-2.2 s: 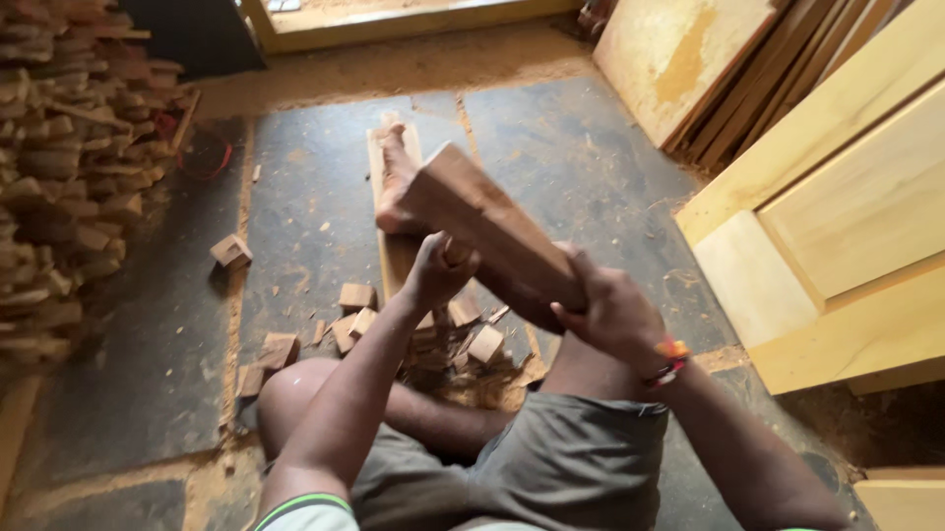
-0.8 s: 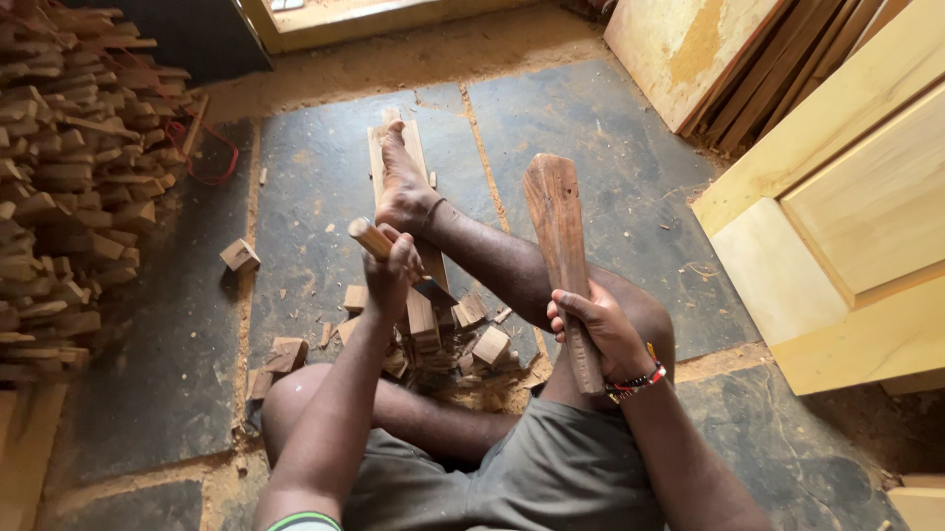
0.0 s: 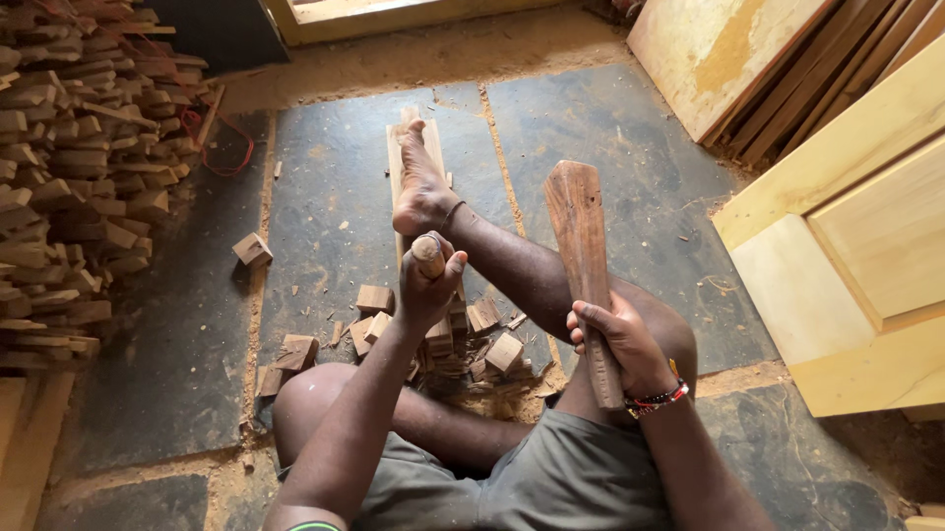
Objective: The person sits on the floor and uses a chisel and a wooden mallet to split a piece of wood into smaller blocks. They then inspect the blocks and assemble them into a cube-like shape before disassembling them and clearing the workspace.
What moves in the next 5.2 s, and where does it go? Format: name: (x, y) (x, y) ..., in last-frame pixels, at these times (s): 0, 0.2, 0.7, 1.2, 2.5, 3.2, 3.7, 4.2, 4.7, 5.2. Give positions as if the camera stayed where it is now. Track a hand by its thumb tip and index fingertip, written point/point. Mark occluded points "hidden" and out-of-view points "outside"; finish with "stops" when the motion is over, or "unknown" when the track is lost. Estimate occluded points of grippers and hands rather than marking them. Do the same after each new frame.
wooden mallet: (585, 268) (585, 274) (583, 266) (582, 276) (522, 274) (497, 259) (610, 252) (603, 299) (586, 285) (489, 281)
chisel with wooden handle: (431, 270) (434, 268) (442, 243) (445, 263) (454, 271) (429, 277) (427, 279) (413, 270) (440, 289) (444, 293)
left hand: (463, 259)/(453, 268) (463, 255)/(453, 262) (466, 226)/(456, 215) (468, 227)/(451, 252) (473, 261)/(465, 265) (459, 262)/(456, 268) (457, 269)/(440, 264) (439, 259)/(433, 261) (466, 278)/(456, 285) (466, 291)/(459, 290)
right hand: (583, 306)/(578, 298) (581, 307)/(578, 301) (580, 309)/(580, 307) (579, 308)/(576, 301) (563, 329)/(571, 259) (554, 356)/(564, 285) (607, 305)/(602, 310) (585, 322)/(594, 292) (556, 314)/(584, 250) (572, 313)/(564, 267)

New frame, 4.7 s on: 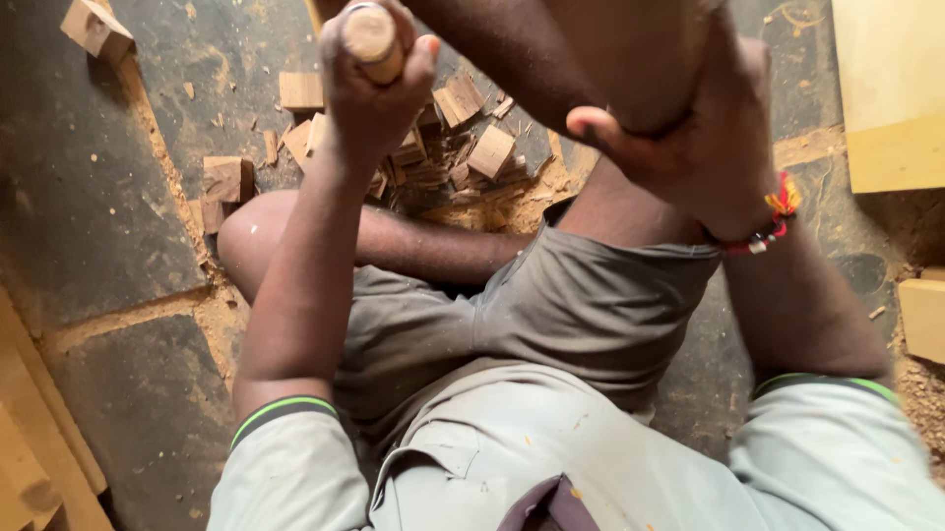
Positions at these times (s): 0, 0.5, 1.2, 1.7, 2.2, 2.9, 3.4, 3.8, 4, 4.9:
wooden mallet: hidden hidden hidden hidden hidden (628, 126) (432, 77) outside (441, 32) (451, 408)
chisel with wooden handle: (381, 71) (387, 77) (396, 85) hidden hidden (313, 93) (183, 41) (234, 104) (237, 120) (234, 124)
left hand: (419, 45)/(405, 59) (424, 66)/(413, 65) (426, 80)/(398, 68) (435, 67)/(424, 53) (428, 86)/(403, 63) (297, 43)/(281, 40) (229, 21)/outside (273, 69)/outside (270, 71)/(243, 16) (398, 128)/(322, 94)
right hand: (574, 118)/outside (597, 106)/(595, 21) (621, 109)/(639, 1) (626, 120)/(619, 24) (621, 142)/(619, 50) (636, 93)/(635, 43) (611, 76)/(615, 66) (619, 62)/(616, 64) (607, 67)/(607, 65) (552, 146)/(542, 136)

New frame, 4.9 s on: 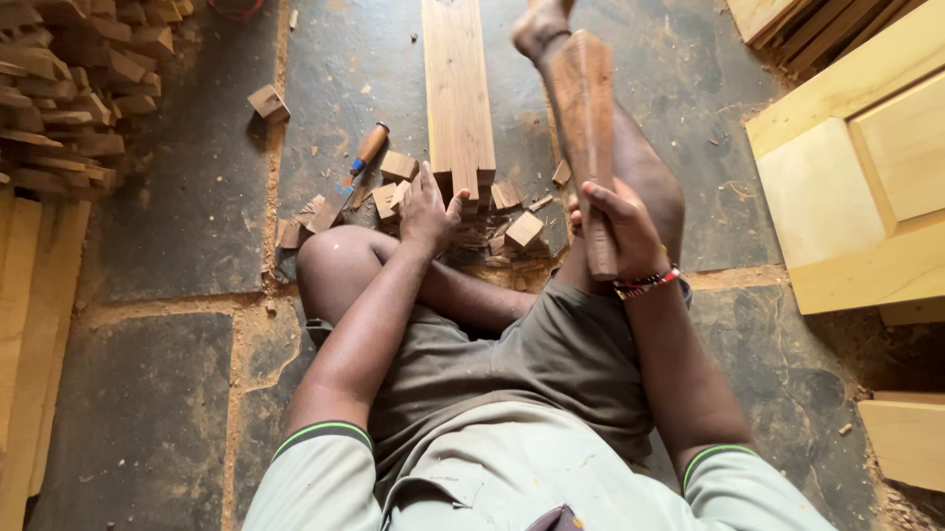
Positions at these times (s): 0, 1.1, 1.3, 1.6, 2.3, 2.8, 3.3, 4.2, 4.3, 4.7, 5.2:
wooden mallet: (589, 145) (496, 71) (487, 69) stops
small wooden block: (524, 229) (524, 229) (524, 229) (526, 205) (530, 134) (496, 153) (496, 158) (488, 157) (493, 156) (486, 158) (480, 156)
small wooden block: (385, 201) (385, 201) (385, 193) (383, 182) (380, 150) (455, 153) (439, 147) (401, 154) (399, 155) (381, 148) (377, 176)
small wooden block: (402, 196) hidden hidden (414, 191) (401, 148) (461, 121) (461, 137) (428, 160) (426, 159) (405, 155) (397, 178)
left hand: (467, 194)/(419, 162) (451, 163)/(426, 146) (428, 161)/(410, 150) (426, 209)/(400, 182) (402, 161)/(371, 144) (475, 159)/(451, 139) (429, 150)/(432, 139) (372, 149)/(420, 138) (365, 151)/(412, 138) (355, 144)/(366, 135) (389, 164)/(370, 166)
right hand: (592, 185)/(582, 187) (533, 174)/(542, 133) (524, 202)/(529, 174) (515, 236)/(510, 213) (521, 149)/(524, 120) (504, 135)/(482, 134) (492, 150)/(488, 149) (492, 171)/(492, 135) (493, 168)/(493, 134) (491, 163)/(492, 152) (490, 174)/(489, 146)

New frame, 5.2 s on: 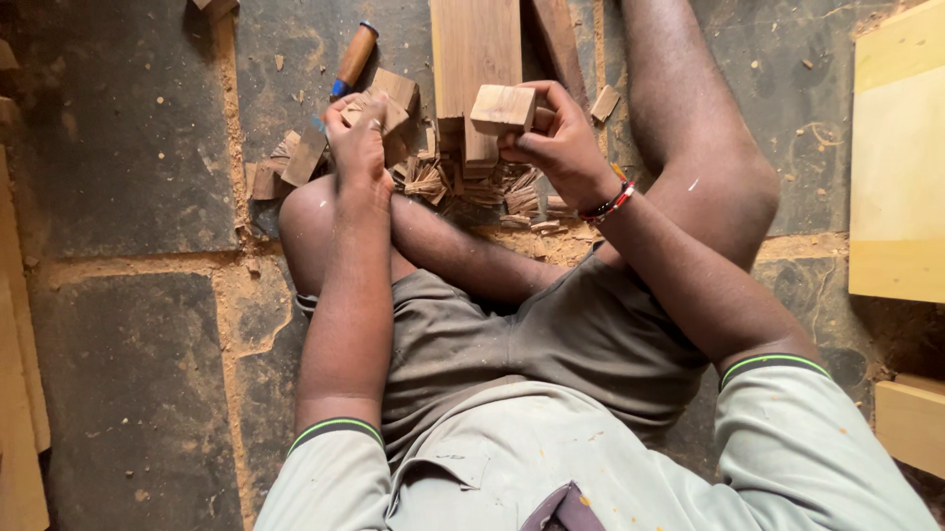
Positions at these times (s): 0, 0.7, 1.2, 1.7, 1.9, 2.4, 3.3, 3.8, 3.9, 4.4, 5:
small wooden block: (502, 109) (496, 108) (488, 102) (429, 79) (374, 42) (403, 66) (465, 117) (466, 125) (463, 123) (470, 127) (496, 157)
small wooden block: (394, 90) (394, 90) (394, 90) (394, 90) (394, 90) (402, 88) (495, 103) (494, 116) (491, 115) (495, 118) (522, 146)
small wooden block: (365, 115) (384, 148) stops
left hand: (378, 97)/(354, 97) (470, 126)/(464, 90) (492, 139)/(455, 72) (444, 89)/(413, 49) (378, 58)/(351, 11) (379, 95)/(395, 63) (495, 142)/(469, 89) (495, 145)/(480, 112) (492, 144)/(479, 113) (497, 155)/(474, 110) (515, 170)/(499, 127)
right hand: (514, 137)/(515, 94) (522, 136)/(512, 103) (511, 114)/(505, 81) (516, 113)/(515, 79) (538, 97)/(536, 74) (522, 120)/(516, 97) (512, 141)/(500, 73) (504, 149)/(489, 93) (501, 153)/(486, 95) (504, 137)/(492, 106) (502, 142)/(483, 105)

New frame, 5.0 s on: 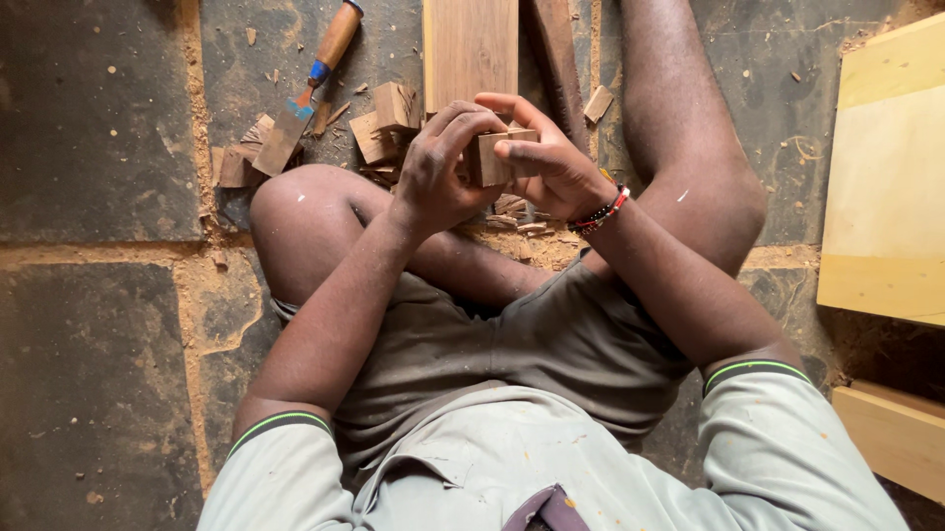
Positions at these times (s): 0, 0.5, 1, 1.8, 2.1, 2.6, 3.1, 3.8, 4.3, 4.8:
small wooden block: (493, 159) (495, 162) (499, 134) (511, 123) (510, 133) (480, 136) (469, 133) (467, 132) (467, 132) (467, 121)
small wooden block: (523, 152) (523, 158) (519, 138) (533, 129) (537, 136) (508, 146) (496, 143) (494, 143) (494, 143) (488, 135)
small wooden block: (371, 136) (371, 136) (356, 118) (334, 92) (477, 120) (449, 122) (444, 115) (443, 113) stops
left hand: (512, 174)/(499, 128) (509, 176)/(498, 126) (426, 117)/(399, 59) (362, 106)/(303, 60) (470, 134)/(447, 79) (460, 138)/(442, 90) (431, 135)/(435, 84) (425, 129)/(438, 81) (425, 129)/(439, 82) (490, 176)/(431, 87)
right hand: (502, 145)/(480, 100) (525, 126)/(479, 98) (521, 122)/(501, 94) (538, 104)/(521, 87) (532, 122)/(517, 95) (532, 139)/(507, 78) (509, 152)/(487, 96) (508, 151)/(493, 94) (504, 153)/(491, 97) (493, 149)/(496, 93)

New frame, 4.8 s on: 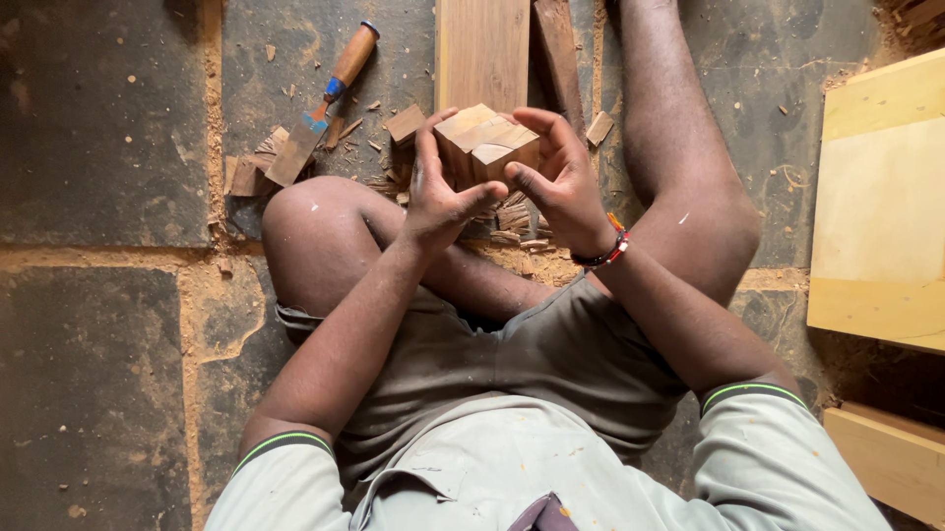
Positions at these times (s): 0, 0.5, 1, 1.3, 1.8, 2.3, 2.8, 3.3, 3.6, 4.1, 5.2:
small wooden block: (484, 140) (482, 135) (485, 129) (482, 133) (493, 148) (507, 175) (518, 146) (620, 148) (603, 153) (598, 164) (562, 185)
small wooden block: (505, 153) (512, 150) (511, 149) (509, 151) (510, 170) (523, 183) (526, 164) (633, 162) (617, 168) (612, 178) (583, 201)
small wooden block: (464, 127) (461, 119) (462, 115) (459, 117) (477, 127) (490, 167) (511, 127) (605, 130) (589, 137) (584, 149) (539, 166)
small wooden block: (405, 124) (405, 124) (405, 124) (405, 124) (405, 124) (405, 124) (405, 124) (405, 124) (413, 113) (418, 98) (502, 153)
left hand: (505, 192)/(449, 108) (484, 164)/(450, 99) (475, 172)/(444, 98) (472, 173)/(446, 98) (476, 185)/(465, 110) (506, 224)/(472, 109) (515, 196)/(474, 112) (414, 100)/(396, 63) (403, 133)/(398, 100) (401, 96)/(417, 73) (485, 154)/(496, 136)
right hand: (509, 167)/(512, 116) (521, 158)/(518, 123) (517, 162)/(515, 125) (518, 164)/(515, 122) (514, 190)/(513, 120) (518, 214)/(516, 141) (526, 178)/(513, 113) (649, 157)/(606, 147) (623, 156)/(584, 126) (622, 165)/(572, 127) (598, 204)/(532, 132)

